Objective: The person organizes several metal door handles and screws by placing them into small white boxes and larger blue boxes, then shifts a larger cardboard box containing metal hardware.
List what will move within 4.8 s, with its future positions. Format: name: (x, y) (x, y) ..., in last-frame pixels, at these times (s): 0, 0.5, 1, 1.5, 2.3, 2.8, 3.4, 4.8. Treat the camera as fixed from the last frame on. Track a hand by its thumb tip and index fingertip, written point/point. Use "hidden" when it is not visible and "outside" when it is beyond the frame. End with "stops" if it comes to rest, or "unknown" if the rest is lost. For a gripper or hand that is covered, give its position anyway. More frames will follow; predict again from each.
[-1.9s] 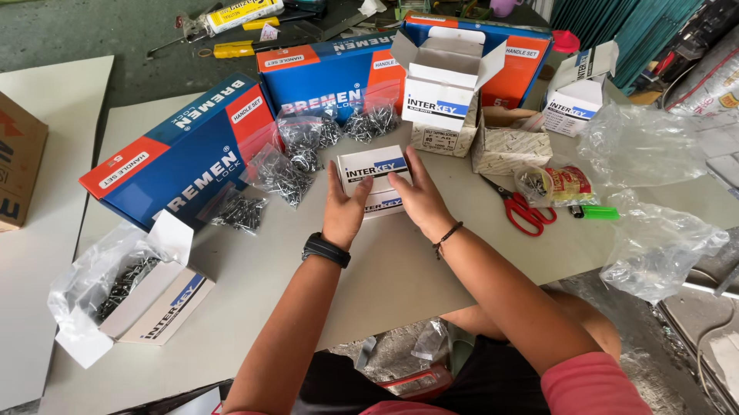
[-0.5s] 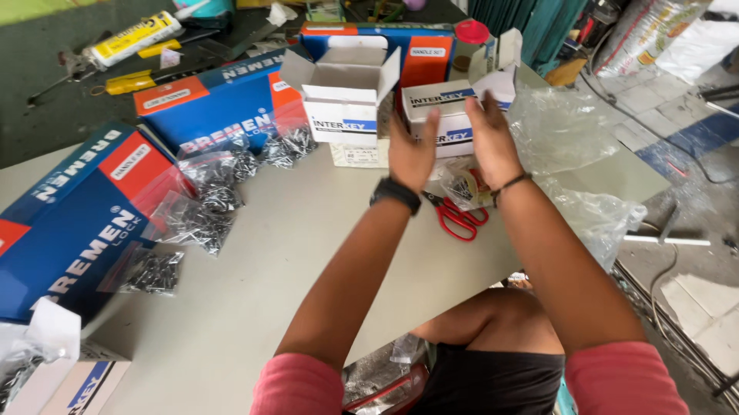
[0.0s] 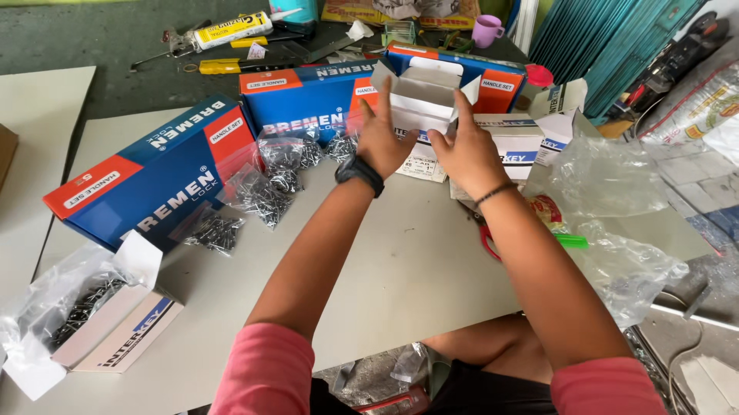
white Interkey box with open flaps: (421, 104) (395, 151) (339, 229) (341, 235) (346, 233) (348, 231) (345, 231) (350, 238)
small clear bag of rivets: (365, 140) (365, 140) (365, 140) (365, 140) (365, 140) (365, 140) (359, 141) (329, 251)
left hand: (419, 138)/(389, 78) (354, 201)/(362, 190) (329, 300)/(302, 241) (340, 246)/(327, 209) (340, 274)/(326, 207) (339, 266)/(321, 200) (335, 271)/(306, 202) (339, 285)/(311, 212)
right hand: (433, 138)/(459, 99) (429, 201)/(427, 191) (373, 263)/(369, 244) (341, 239)/(349, 210) (358, 269)/(349, 226) (356, 263)/(350, 240) (365, 150)/(353, 119) (310, 283)/(313, 249)

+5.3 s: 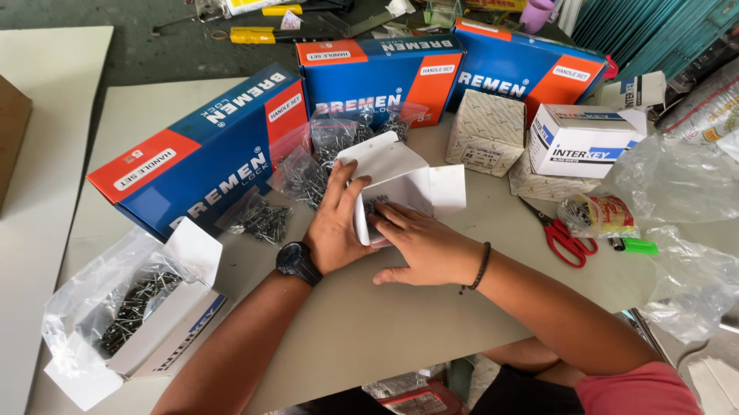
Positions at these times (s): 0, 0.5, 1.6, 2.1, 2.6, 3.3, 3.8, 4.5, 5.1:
white Interkey box with open flaps: (396, 204) (379, 198) (380, 196) (381, 195) (388, 203) (395, 205) (377, 194) stops
small clear bag of rivets: (379, 214) (365, 206) (365, 205) (363, 205) (369, 210) (375, 211) (357, 205) stops
small clear bag of rivets: (396, 124) (407, 120) (434, 148) (392, 202) (398, 204) (407, 207) (386, 201) stops
small clear bag of rivets: (360, 131) hidden hidden hidden hidden hidden hidden hidden (448, 157)
left hand: (387, 244)/(371, 183) (379, 246)/(353, 170) (380, 247)/(348, 166) (381, 251)/(355, 168) (368, 239)/(366, 178) (381, 247)/(369, 180) (376, 238)/(344, 168) (375, 242)/(346, 169) (375, 245)/(343, 165)
right hand: (374, 289)/(368, 220) (409, 123)/(430, 101) (455, 140)/(459, 127) (424, 232)/(412, 220) (367, 238)/(397, 237) (416, 158)/(404, 157) (373, 154)/(381, 127) (383, 163)/(387, 147) (439, 187)/(432, 152)

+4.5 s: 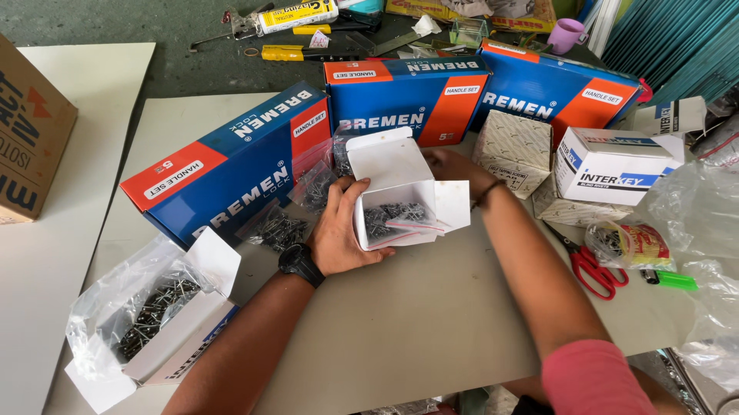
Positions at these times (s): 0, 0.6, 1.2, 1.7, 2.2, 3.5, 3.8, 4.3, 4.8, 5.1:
white Interkey box with open flaps: (396, 210) (396, 210) (390, 206) (396, 208) (439, 261) (412, 221) (412, 223) (416, 225) stops
small clear bag of rivets: hidden (471, 176) (384, 208) (381, 226) (433, 273) hidden hidden hidden hidden hidden
small clear bag of rivets: hidden hidden hidden hidden (356, 177) (409, 221) (407, 223) (397, 225) (393, 229) (421, 239)
left hand: (393, 258)/(367, 183) (392, 261)/(365, 180) (393, 256)/(364, 177) (392, 259)/(369, 181) (420, 296)/(422, 241) (407, 269)/(386, 192) (405, 271)/(390, 196) (399, 268)/(394, 199) (397, 269)/(395, 199) (404, 272)/(393, 204)
right hand: (405, 179)/(409, 163) (461, 206)/(455, 170) (392, 225)/(379, 201) (368, 266)/(364, 215) (422, 158)/(423, 137) (430, 228)/(427, 214) (418, 251)/(433, 213) (394, 251)/(412, 219) (398, 246)/(393, 218) (429, 215)/(404, 215)

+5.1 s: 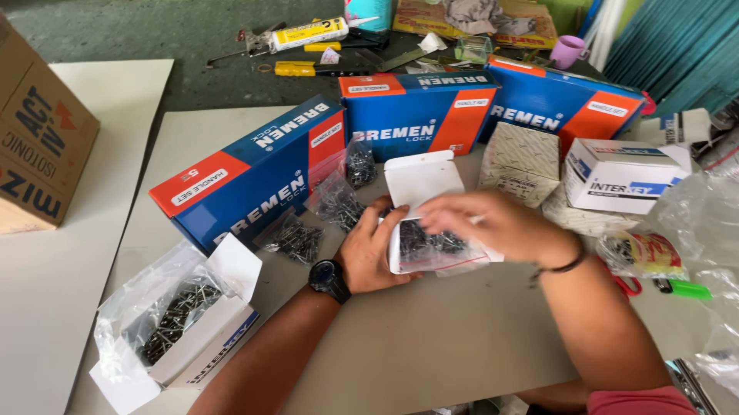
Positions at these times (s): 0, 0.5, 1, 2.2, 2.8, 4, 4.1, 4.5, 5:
small clear bag of rivets: (359, 165) (361, 164) (461, 155) (536, 192) (412, 232) (410, 250) (416, 254) (408, 255) (436, 242)
small clear bag of rivets: (338, 204) (338, 204) (338, 204) (338, 204) (338, 204) (338, 204) (338, 204) (352, 206) (335, 173)
left hand: (418, 280)/(409, 212) (421, 276)/(406, 214) (421, 274)/(400, 206) (420, 278)/(398, 202) (420, 282)/(400, 200) (418, 285)/(408, 208) (415, 282)/(403, 215) (420, 284)/(406, 217) (416, 287)/(410, 209)
right hand: (446, 223)/(420, 223) (363, 176)/(366, 160) (472, 176)/(476, 156) (565, 205)/(556, 190) (430, 244)/(423, 231) (399, 254)/(403, 236) (358, 215)/(355, 206) (340, 231)/(354, 201) (363, 175)/(386, 162)

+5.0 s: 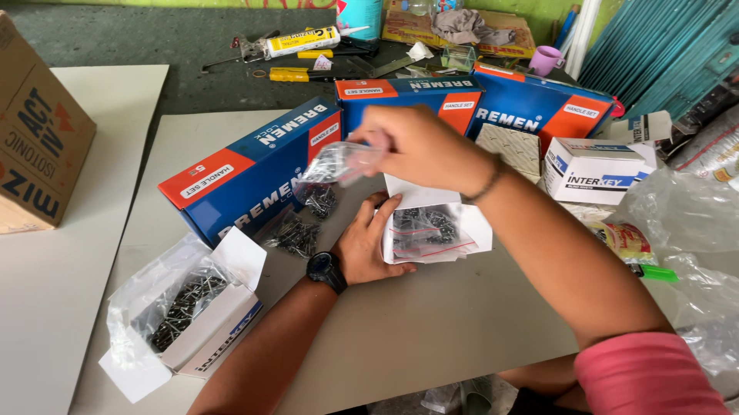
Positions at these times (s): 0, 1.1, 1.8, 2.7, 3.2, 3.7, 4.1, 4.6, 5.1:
white Interkey box with open flaps: (425, 226) (423, 218) (421, 213) (421, 214) (422, 216) (420, 215) (421, 205) (420, 220) (421, 217)
small clear bag of rivets: (335, 165) (427, 216) (417, 211) (422, 207) (417, 215) (416, 206) (436, 203) (405, 235) (426, 234)
small clear bag of rivets: (318, 199) (318, 199) (318, 199) (318, 199) (318, 199) (318, 199) (318, 199) (325, 195) (422, 194)
left hand: (409, 275)/(402, 200) (416, 271)/(402, 195) (417, 265)/(395, 188) (413, 266)/(396, 190) (420, 269)/(401, 193) (419, 266)/(396, 191) (394, 244)/(369, 204) (419, 271)/(395, 196) (421, 268)/(393, 193)
right hand: (360, 166)/(381, 154) (456, 230)/(447, 212) (414, 271)/(417, 217) (393, 307)/(389, 229) (409, 290)/(432, 217) (396, 298)/(403, 222) (332, 226)/(336, 204) (322, 214)/(331, 195) (434, 185)/(422, 182)

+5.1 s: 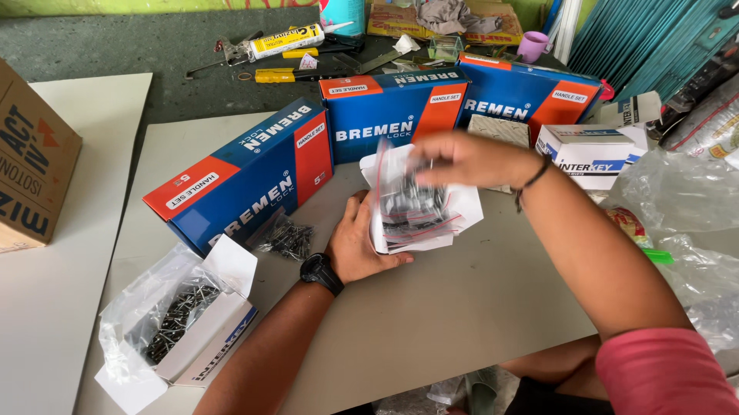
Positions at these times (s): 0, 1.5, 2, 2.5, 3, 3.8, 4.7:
small clear bag of rivets: (408, 193) (395, 206) (403, 200) (409, 201) (418, 197) (409, 196) (403, 200)
left hand: (413, 266)/(380, 193) (412, 248)/(379, 186) (407, 247)/(404, 231) (409, 248)/(401, 230) (434, 251)/(407, 200) (455, 254)/(433, 189) (452, 245)/(435, 189)
right hand: (419, 184)/(408, 180) (399, 254)/(392, 216) (425, 237)/(422, 216) (431, 219)/(430, 213) (443, 242)/(436, 224) (471, 227)/(454, 188) (454, 234)/(440, 199)

